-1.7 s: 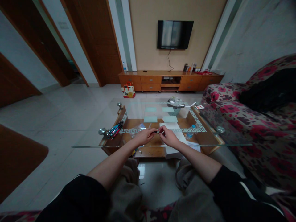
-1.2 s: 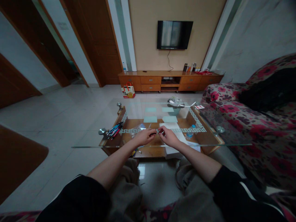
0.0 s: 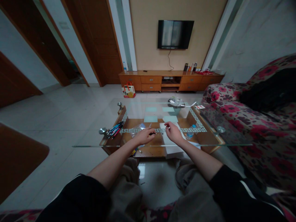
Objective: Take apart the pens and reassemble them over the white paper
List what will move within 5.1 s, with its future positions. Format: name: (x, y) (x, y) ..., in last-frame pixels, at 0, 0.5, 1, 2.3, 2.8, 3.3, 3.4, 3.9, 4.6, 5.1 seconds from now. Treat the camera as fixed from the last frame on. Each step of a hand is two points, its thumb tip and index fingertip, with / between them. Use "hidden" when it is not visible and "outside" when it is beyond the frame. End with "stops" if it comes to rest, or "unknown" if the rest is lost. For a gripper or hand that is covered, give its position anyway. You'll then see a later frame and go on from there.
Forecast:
right hand: (167, 128)/(165, 126) (165, 134)/(163, 131) (165, 134)/(163, 134) (161, 131)/(160, 132) (160, 132)/(159, 132) (159, 132)/(159, 132) (159, 133)/(159, 132) (159, 133)/(159, 132) (159, 131)/(159, 136) (159, 134)/(159, 135)

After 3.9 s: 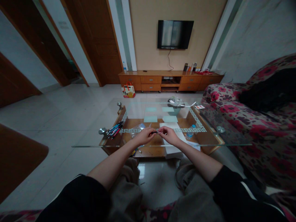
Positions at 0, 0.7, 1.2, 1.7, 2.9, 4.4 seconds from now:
red and black pen: (154, 133) (155, 134) (154, 134) (155, 131) (156, 132) (160, 131)
left hand: (156, 134)/(158, 134) (156, 136)/(158, 136) (155, 136)/(157, 135) (154, 134)/(155, 135) (155, 134)/(153, 135) (158, 143)/(158, 137)
right hand: (158, 133)/(159, 132) (159, 131)/(159, 136) (159, 134)/(159, 135) (161, 130)/(161, 132) (162, 128)/(161, 133) (159, 130)/(160, 133)

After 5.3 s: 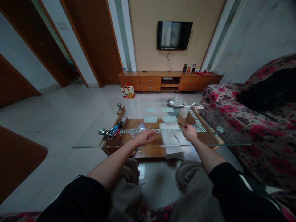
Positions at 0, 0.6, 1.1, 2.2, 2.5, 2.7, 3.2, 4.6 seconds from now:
blue and black pen: hidden hidden (118, 128) (128, 124) (147, 125) (153, 129) (155, 131) (155, 132)
black pen tip section: hidden hidden hidden (132, 121) (150, 124) (157, 129) (161, 132) (161, 132)
left hand: (154, 138)/(156, 134) (132, 127)/(131, 125) (121, 130)/(119, 127) (131, 126)/(133, 121) (146, 127)/(150, 123) (151, 131)/(156, 128) (154, 134)/(155, 132) (155, 134)/(154, 134)
right hand: (183, 128)/(184, 129) (183, 125)/(184, 124) (182, 125)/(183, 124) (178, 125)/(178, 123) (169, 126)/(168, 126) (165, 126)/(162, 130) (160, 129)/(162, 136) (159, 131)/(160, 136)

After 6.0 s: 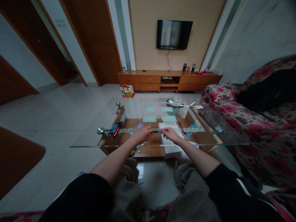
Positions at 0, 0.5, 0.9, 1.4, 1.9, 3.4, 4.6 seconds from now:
black pen tip section: (160, 131) (160, 129) (162, 129) (175, 127) (173, 128) (167, 126) (158, 133)
right hand: (160, 129)/(161, 134) (160, 129)/(160, 130) (161, 128)/(161, 129) (175, 128)/(174, 128) (173, 130)/(171, 130) (166, 126)/(165, 124) (156, 135)/(156, 136)

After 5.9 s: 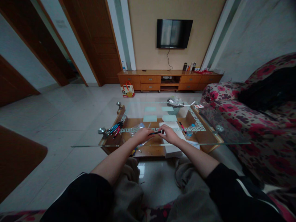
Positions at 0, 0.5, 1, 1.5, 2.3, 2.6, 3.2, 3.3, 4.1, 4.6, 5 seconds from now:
black pen tip section: (161, 131) (163, 129) (169, 122) (170, 126) (170, 127) (170, 127) hidden hidden hidden hidden hidden
right hand: (159, 134)/(159, 132) (159, 130)/(160, 129) (170, 122)/(171, 121) (171, 128)/(168, 124) (170, 128)/(168, 125) (168, 128)/(169, 122) (157, 134)/(158, 135) (157, 134)/(158, 135) (157, 133)/(159, 134) (159, 133)/(159, 133) (159, 132)/(160, 132)

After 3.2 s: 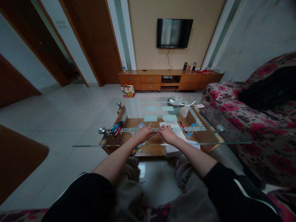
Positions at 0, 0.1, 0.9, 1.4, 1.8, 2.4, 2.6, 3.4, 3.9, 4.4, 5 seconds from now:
right hand: (157, 134)/(158, 135) (157, 134)/(158, 135) (157, 133)/(159, 134) (159, 133)/(159, 133) (159, 132)/(160, 131) (160, 133)/(160, 131) (159, 133)/(159, 130) (160, 132)/(160, 131) (161, 131)/(160, 129) (162, 128)/(161, 126) (164, 126)/(163, 125)

